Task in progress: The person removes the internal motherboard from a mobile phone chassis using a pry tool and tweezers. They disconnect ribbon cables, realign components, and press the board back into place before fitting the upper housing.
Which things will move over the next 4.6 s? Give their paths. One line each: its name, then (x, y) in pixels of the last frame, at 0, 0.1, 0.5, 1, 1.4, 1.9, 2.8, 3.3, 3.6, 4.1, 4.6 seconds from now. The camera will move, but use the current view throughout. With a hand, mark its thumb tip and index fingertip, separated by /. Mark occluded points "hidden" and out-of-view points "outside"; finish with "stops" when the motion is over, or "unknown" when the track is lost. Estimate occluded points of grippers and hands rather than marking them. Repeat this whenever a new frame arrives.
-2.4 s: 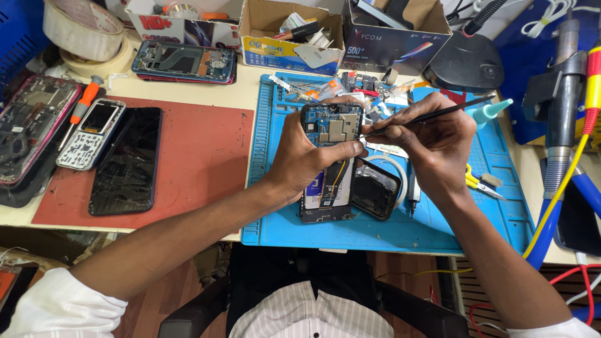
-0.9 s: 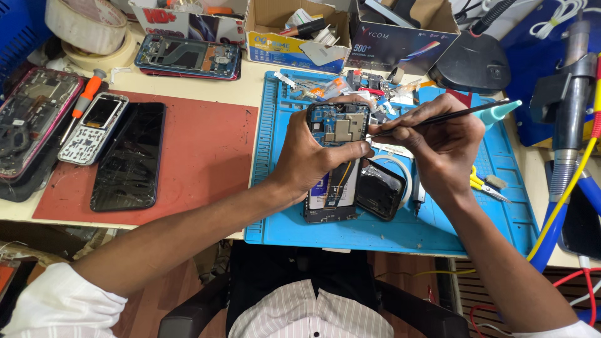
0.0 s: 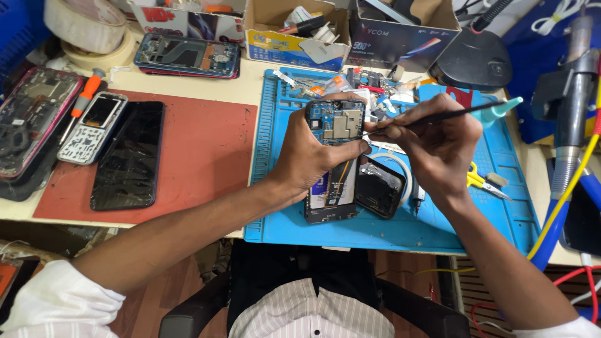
opened smartphone with exposed blue motherboard and battery: (333, 161) (332, 162) (334, 161) (339, 163) (344, 169) (357, 155) (358, 153) (358, 154) (355, 155) stops
black tweezers: (438, 117) (435, 111) (445, 104) (431, 101) (401, 110) (427, 104) (405, 107) (403, 107) (404, 100) stops
left hand: (368, 147)/(363, 107) (368, 151)/(363, 110) (350, 132)/(358, 109) (350, 123)/(363, 113) (360, 127)/(367, 109) (376, 160)/(369, 98) (374, 160)/(345, 79) (374, 161)/(347, 82) (372, 161)/(345, 80) (367, 151)/(343, 80) (361, 143)/(351, 84)
right hand: (389, 127)/(404, 123) (393, 123)/(404, 118) (416, 111)/(423, 98) (389, 123)/(384, 111) (375, 133)/(378, 118) (391, 119)/(393, 107) (378, 138)/(383, 103) (374, 139)/(378, 102) stops

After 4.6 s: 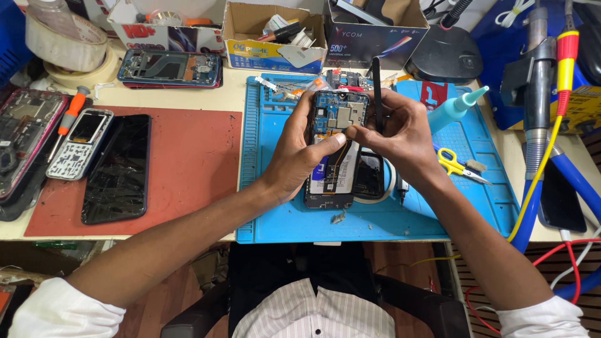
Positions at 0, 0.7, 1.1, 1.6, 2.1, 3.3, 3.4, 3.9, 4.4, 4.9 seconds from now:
black tweezers: (377, 97) (374, 94) (373, 95) (372, 96) (394, 82) hidden hidden (382, 156) stops
left hand: (341, 139)/(328, 84) (335, 135)/(327, 83) (335, 133)/(322, 80) (333, 133)/(330, 86) (319, 124)/(337, 92) (322, 106)/(333, 87) (325, 107)/(342, 96) (312, 99)/(339, 104) (328, 127)/(344, 107) (330, 131)/(344, 94)
right hand: (350, 132)/(352, 101) (353, 130)/(353, 107) (351, 131)/(352, 107) (351, 132)/(352, 108) (377, 96)/(370, 91) (370, 105)/(359, 96) (355, 118)/(354, 113) (355, 119)/(350, 120) (361, 112)/(351, 109) (358, 115)/(356, 109)

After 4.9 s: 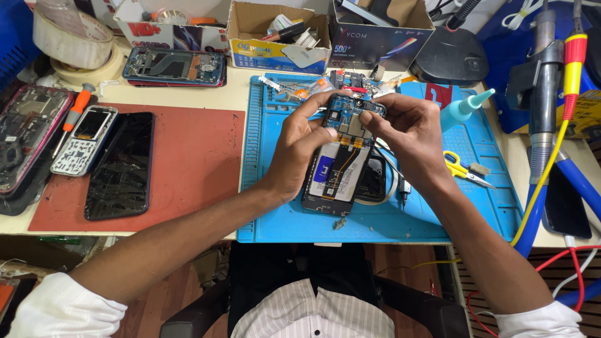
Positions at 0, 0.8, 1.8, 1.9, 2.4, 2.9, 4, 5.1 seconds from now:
left hand: (334, 133)/(349, 96) (336, 110)/(334, 123) (333, 111)/(342, 111) (331, 111)/(345, 106) (341, 141)/(347, 97) stops
right hand: (363, 117)/(361, 111) (351, 119)/(359, 110) (356, 124)/(356, 108) (356, 123)/(359, 109) (362, 123)/(365, 107) stops

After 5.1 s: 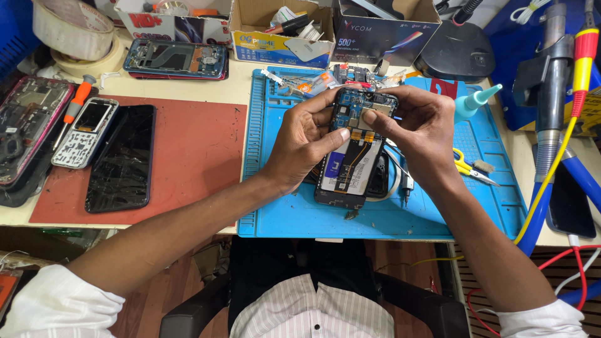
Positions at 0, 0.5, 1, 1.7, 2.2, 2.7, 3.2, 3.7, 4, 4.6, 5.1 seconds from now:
opened smartphone with exposed blue motherboard and battery: (354, 148) (354, 149) (356, 148) (349, 150) (345, 150) (305, 114) (308, 119) (301, 117) (304, 121) (332, 137) (348, 139)
small orange ribbon cable: hidden hidden hidden hidden hidden hidden hidden hidden hidden (346, 135) (335, 127)
left hand: (347, 134)/(355, 93) (346, 136)/(354, 94) (349, 135)/(357, 94) (340, 131)/(351, 96) (343, 130)/(346, 94) (294, 76)/(301, 72) (295, 78)/(309, 61) (271, 51)/(317, 62) (271, 49)/(316, 62) (318, 89)/(327, 76) (328, 138)/(350, 81)
right hand: (367, 116)/(370, 97) (366, 117)/(370, 99) (368, 115)/(372, 96) (363, 118)/(368, 98) (359, 118)/(362, 99) (363, 107)/(368, 109) (363, 131)/(346, 129) (329, 175)/(320, 164) (336, 166)/(331, 155) (356, 131)/(354, 124) (343, 122)/(340, 114)

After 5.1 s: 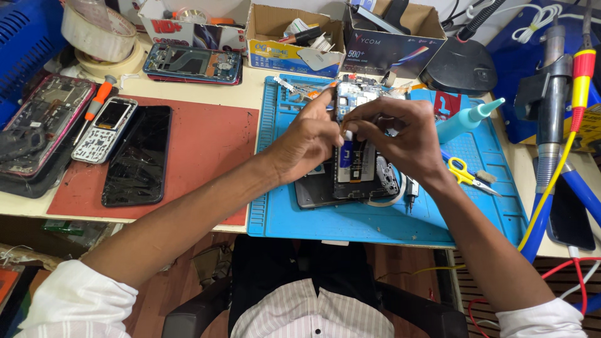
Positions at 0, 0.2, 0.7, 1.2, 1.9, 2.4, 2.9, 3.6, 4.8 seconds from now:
opened smartphone with exposed blue motherboard and battery: (357, 141) (360, 140) (361, 140) (364, 138) (367, 138) (367, 138) (369, 139) (372, 143) (321, 111)
small orange ribbon cable: (344, 130) (345, 126) (347, 126) (349, 127) (352, 129) (352, 130) (356, 131) (359, 138) hidden
left hand: (338, 139)/(359, 87) (349, 138)/(364, 93) (351, 135)/(364, 91) (352, 138)/(365, 91) (357, 142)/(372, 89) (356, 144)/(371, 84) (366, 140)/(376, 87) (351, 114)/(378, 99) (317, 93)/(321, 82)
right hand: (352, 125)/(350, 117) (354, 123)/(353, 115) (354, 125)/(353, 114) (375, 109)/(384, 76) (360, 122)/(372, 77) (359, 123)/(371, 76) (361, 124)/(371, 78) (365, 128)/(374, 82) (375, 144)/(370, 137)

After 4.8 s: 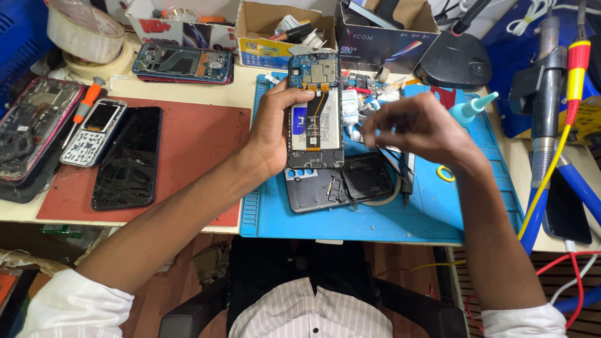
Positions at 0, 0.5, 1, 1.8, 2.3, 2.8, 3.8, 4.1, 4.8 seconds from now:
opened smartphone with exposed blue motherboard and battery: (315, 111) (318, 116) (322, 127) (319, 122) (314, 112) (308, 111) (314, 120) (309, 115) (317, 122)
black upper housing cover plate: (367, 177) (365, 178) (373, 179) (366, 130) (361, 113) (384, 164) (379, 181) (386, 182) (384, 174)
small orange ribbon cable: hidden hidden hidden (300, 106) (294, 101) (288, 99) (297, 108) (291, 105) (299, 110)
left hand: (310, 93)/(314, 82) (314, 98)/(317, 77) (325, 104)/(332, 86) (343, 124)/(337, 96) (337, 101)/(327, 79) (286, 63)/(324, 68) (277, 67)/(331, 76) (272, 67)/(325, 73) (283, 67)/(336, 80)
right hand: (369, 144)/(364, 137) (383, 196)/(352, 162) (382, 192)/(364, 166) (388, 122)/(384, 110) (374, 117)/(375, 96) (390, 152)/(385, 143) (371, 184)/(361, 170) (376, 176)/(368, 158) (394, 190)/(370, 136)

